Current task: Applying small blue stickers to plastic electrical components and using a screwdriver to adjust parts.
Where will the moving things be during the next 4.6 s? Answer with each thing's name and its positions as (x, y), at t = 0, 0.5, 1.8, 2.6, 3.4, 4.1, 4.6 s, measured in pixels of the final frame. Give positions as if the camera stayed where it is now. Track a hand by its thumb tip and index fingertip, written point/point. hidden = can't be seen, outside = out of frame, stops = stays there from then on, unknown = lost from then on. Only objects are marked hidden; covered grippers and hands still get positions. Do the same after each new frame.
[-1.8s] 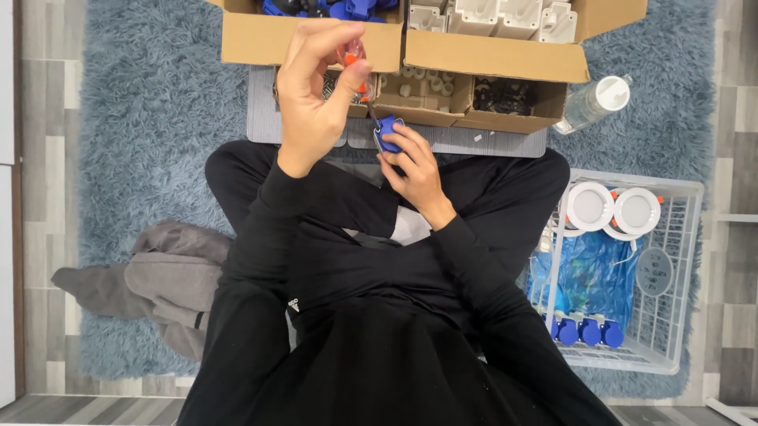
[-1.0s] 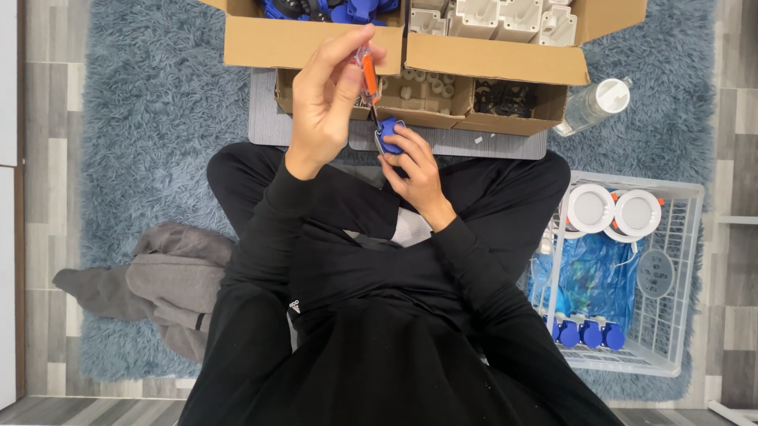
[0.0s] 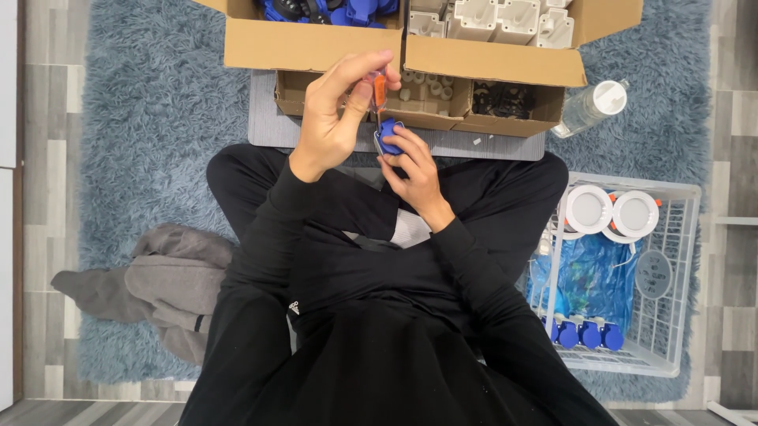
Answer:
left hand: (377, 86)/(389, 55) (380, 88)/(388, 50) (379, 90)/(383, 53) (386, 96)/(381, 56) (376, 90)/(380, 52) (389, 100)/(376, 56) (395, 104)/(384, 56)

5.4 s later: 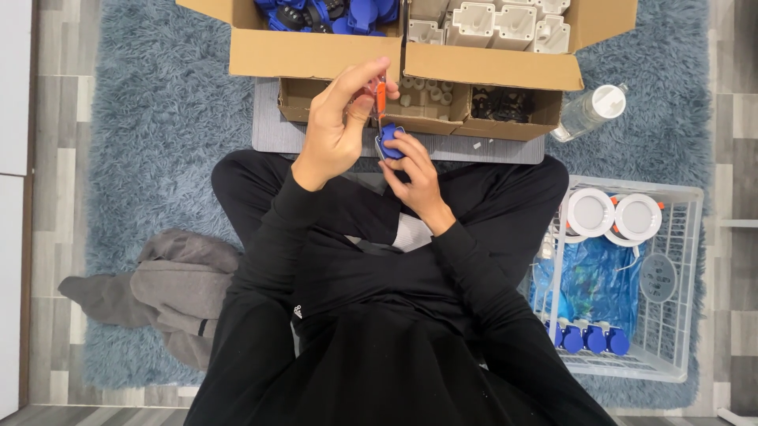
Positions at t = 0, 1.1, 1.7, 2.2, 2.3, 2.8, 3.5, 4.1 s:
orange-handled screwdriver: (380, 104) (383, 99) (375, 159) (419, 298) (424, 300) (400, 287) stops
assembled blue and white socket: (390, 142) (390, 140) (396, 140) (394, 140) (393, 140) (410, 156) (393, 189) (398, 205)
left hand: (378, 97)/(385, 61) (388, 115)/(388, 60) (395, 180)/(391, 120) (411, 309)/(449, 287) (415, 310)/(445, 291) (387, 201)/(385, 183) (385, 196)/(384, 169) (387, 198)/(398, 176)
right hand: (382, 164)/(393, 171) (382, 163)/(392, 170) (383, 158)/(392, 158) (380, 156)/(399, 136) (379, 155)/(403, 131) (406, 170)/(425, 148) (388, 208)/(407, 173) (400, 218)/(399, 187)

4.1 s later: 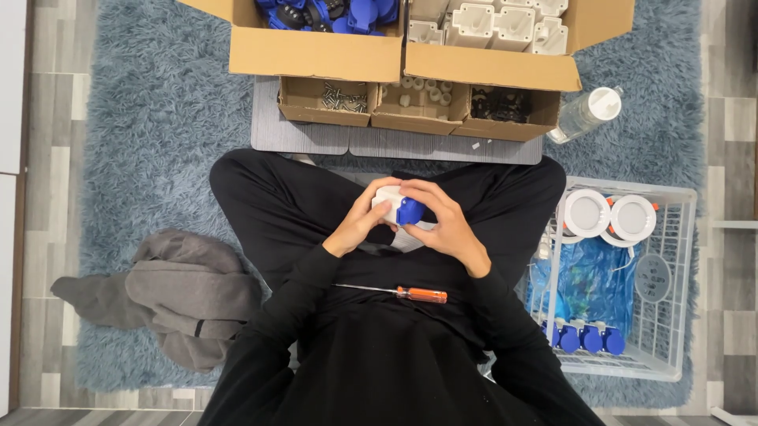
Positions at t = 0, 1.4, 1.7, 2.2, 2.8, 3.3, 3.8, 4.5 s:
left hand: (388, 200)/(399, 178) (408, 226)/(404, 190) (409, 228)/(399, 177) (399, 214)/(401, 184) (396, 206)/(398, 176) (404, 216)/(403, 183) (396, 204)/(399, 174) (409, 228)/(403, 181)
right hand: (401, 220)/(401, 190) (419, 202)/(413, 181) (407, 215)/(412, 183) (410, 213)/(412, 179) (404, 219)/(408, 181) (418, 198)/(413, 177) (408, 220)/(410, 180) (411, 209)/(414, 181)

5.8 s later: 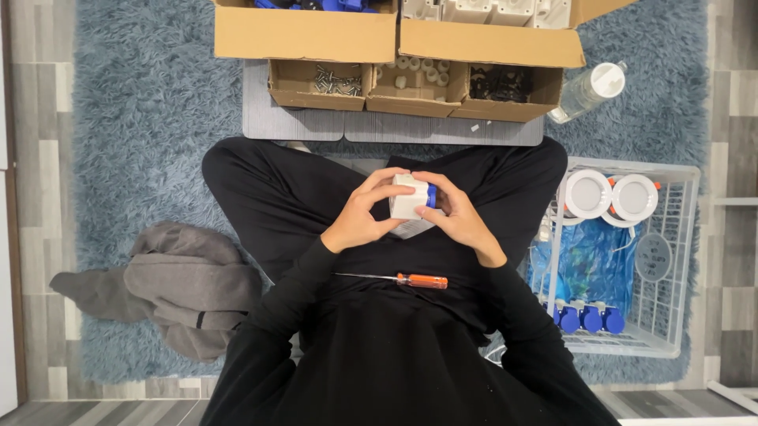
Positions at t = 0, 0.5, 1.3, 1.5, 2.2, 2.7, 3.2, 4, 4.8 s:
assembled blue and white socket: (412, 196) (501, 196) (648, 289) (629, 294) (631, 318) stops
left hand: (409, 219)/(413, 189) (404, 223)/(414, 192) (395, 210)/(406, 194) (394, 214)/(404, 198) (349, 198)/(354, 179) (134, 199)/(139, 223) (68, 261)/(80, 280) (425, 370)/(411, 368) outside
right hand: (416, 211)/(415, 176) (467, 221)/(476, 186) (627, 301)/(640, 282) (614, 302)/(622, 287) (591, 275)/(619, 281) (653, 236)/(656, 254) (671, 274)/(665, 289) (562, 150)/(562, 174) (543, 140)/(550, 141)

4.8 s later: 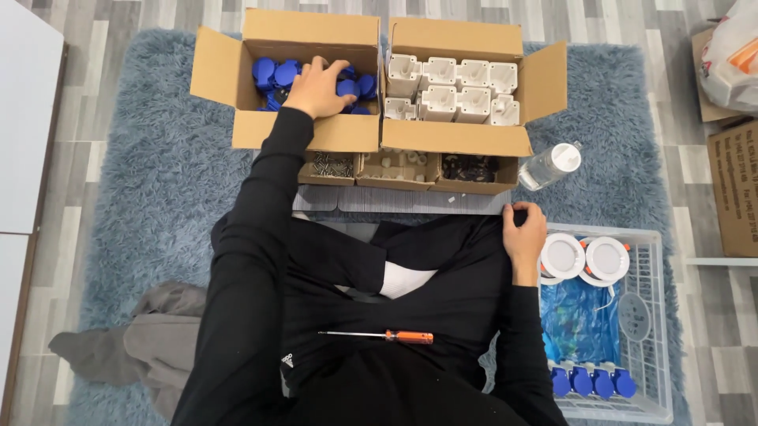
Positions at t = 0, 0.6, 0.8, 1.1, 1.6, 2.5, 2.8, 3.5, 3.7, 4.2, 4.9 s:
blue socket front with flip lid: (347, 90) (345, 80) (340, 70) (332, 102) (365, 197) (375, 213) (377, 213) (378, 204) (377, 200) (377, 200) (383, 206)
black rubber gasket: hidden hidden hidden hidden hidden hidden hidden (461, 206) (397, 225) (386, 228) (383, 199)
left hand: (349, 97)/(346, 62) (347, 92)/(350, 69) (346, 84)/(346, 56) (345, 118)/(330, 85) (371, 206)/(356, 204) (380, 226)/(375, 229) (382, 226)/(376, 228) (388, 225)/(384, 211) (388, 227)/(389, 216) (374, 225)/(377, 223) (372, 209)/(374, 208)
right hand: (508, 206)/(515, 207) (507, 205)/(513, 206) (508, 203)/(515, 204) (518, 202)/(520, 201) (473, 181)/(475, 176) (444, 171)/(465, 182) (453, 172)/(457, 166) (452, 201)/(453, 197) (411, 225)/(410, 221) (397, 230)/(396, 227) (392, 213)/(391, 210)

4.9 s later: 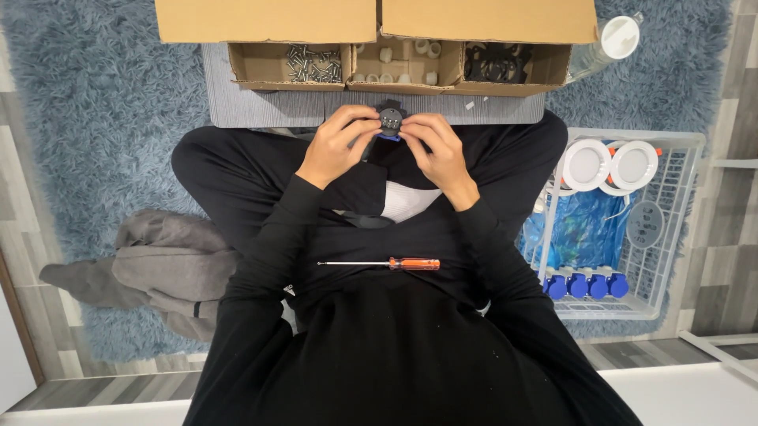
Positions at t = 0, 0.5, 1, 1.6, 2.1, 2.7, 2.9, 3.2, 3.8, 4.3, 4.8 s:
blue socket front with flip lid: (391, 122) (392, 123) (394, 124) (394, 121) (390, 123) (389, 125) (390, 126) (388, 128) (360, 129) (362, 125) (346, 155)
black rubber gasket: (391, 111) (392, 112) (394, 114) (394, 111) (390, 115) (389, 118) (390, 119) (388, 121) (362, 129) (364, 126) (348, 154)
white plastic socket housing: outside outside outside outside hidden hidden hidden hidden outside outside (416, 178)
left hand: (376, 126)/(380, 124) (381, 130)/(384, 128) (381, 134)/(384, 134) (383, 136)/(383, 136) (394, 140)/(375, 115) (391, 144)/(373, 107) (392, 146)/(374, 109) (392, 142)/(380, 101) (381, 141)/(354, 110) (378, 151)/(364, 89) (358, 180)/(344, 123)
right hand: (402, 129)/(401, 127) (402, 131)/(401, 127) (406, 131)/(405, 132) (408, 133)/(406, 134) (406, 135)/(404, 137) (404, 141)/(402, 142) (404, 142)/(403, 143) (406, 141)/(405, 139) outside outside (410, 193)/(428, 141)

